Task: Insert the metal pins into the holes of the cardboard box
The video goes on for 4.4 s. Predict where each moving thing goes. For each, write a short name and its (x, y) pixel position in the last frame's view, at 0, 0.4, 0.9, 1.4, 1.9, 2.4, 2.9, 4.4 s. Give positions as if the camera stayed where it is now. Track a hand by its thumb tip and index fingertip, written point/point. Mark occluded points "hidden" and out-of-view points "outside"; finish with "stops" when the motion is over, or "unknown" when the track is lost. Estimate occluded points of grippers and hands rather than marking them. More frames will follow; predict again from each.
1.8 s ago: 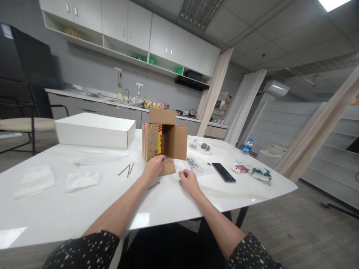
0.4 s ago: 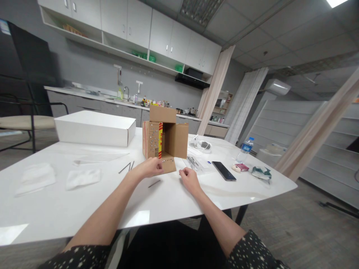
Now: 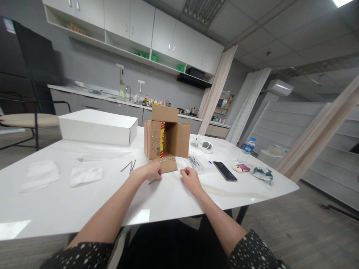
long metal pin: (153, 182) (159, 175) (165, 160) (165, 160) (166, 160) (166, 159) (167, 158) hidden
left hand: (159, 179)/(159, 181) (162, 172)/(160, 175) (166, 157)/(166, 158) (165, 155)/(165, 155) (166, 156)/(166, 157) (166, 156)/(166, 157) (168, 155)/(168, 156) (167, 161)/(167, 164)

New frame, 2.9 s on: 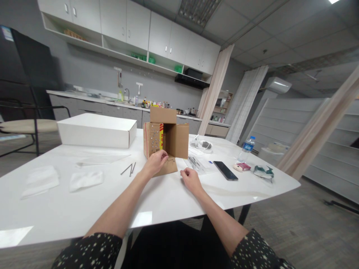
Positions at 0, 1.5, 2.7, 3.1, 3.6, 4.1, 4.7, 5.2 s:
left hand: (167, 156)/(168, 157) (167, 162)/(167, 165) (156, 162)/(160, 163) (154, 163)/(158, 164) (155, 162)/(159, 163) (157, 163)/(160, 162) (157, 163)/(159, 162) (160, 160)/(161, 159)

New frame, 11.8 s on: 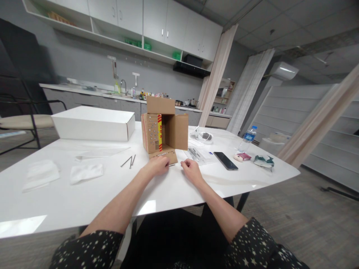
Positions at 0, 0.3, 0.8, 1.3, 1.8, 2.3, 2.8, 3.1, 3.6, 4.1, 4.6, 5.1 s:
long metal pin: (172, 165) (172, 165) (172, 165) (172, 165) (172, 165) (172, 165) (169, 162) (167, 156) stops
left hand: (167, 165)/(167, 167) (167, 166)/(167, 168) (167, 166)/(168, 167) (167, 166)/(167, 167) (167, 166)/(168, 167) (167, 165)/(167, 167) (164, 163)/(166, 162) (166, 156)/(166, 158) (164, 150)/(166, 150) stops

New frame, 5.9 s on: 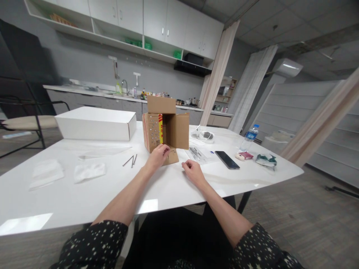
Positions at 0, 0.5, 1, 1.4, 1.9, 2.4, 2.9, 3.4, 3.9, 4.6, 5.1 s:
long metal pin: (169, 152) (171, 153) (172, 151) (166, 149) (166, 149) (160, 147) (172, 156) (175, 164) stops
left hand: (169, 151)/(170, 152) (172, 153)/(173, 153) (171, 152)/(172, 152) (165, 146)/(166, 146) (165, 146)/(166, 146) (161, 143)/(161, 143) (172, 158)/(172, 157) (170, 166)/(172, 166) (165, 157)/(166, 158) (157, 154)/(161, 153) (158, 154)/(162, 153)
right hand: (183, 163)/(184, 169) (184, 163)/(184, 169) (184, 163)/(185, 169) (184, 163)/(185, 169) (184, 163)/(185, 169) (184, 164)/(185, 169) (183, 163)/(184, 169) (179, 170)/(176, 170) stops

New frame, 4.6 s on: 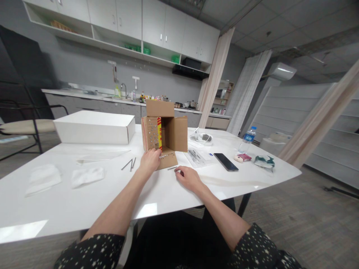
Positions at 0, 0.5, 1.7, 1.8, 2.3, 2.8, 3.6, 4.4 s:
long metal pin: hidden hidden hidden (168, 155) (170, 165) (169, 168) stops
left hand: (156, 157)/(160, 156) (157, 157)/(161, 156) (163, 153)/(164, 153) (166, 155)/(167, 156) (168, 163)/(168, 166) (165, 159)/(166, 161) (158, 156)/(161, 155) (160, 158)/(164, 156)

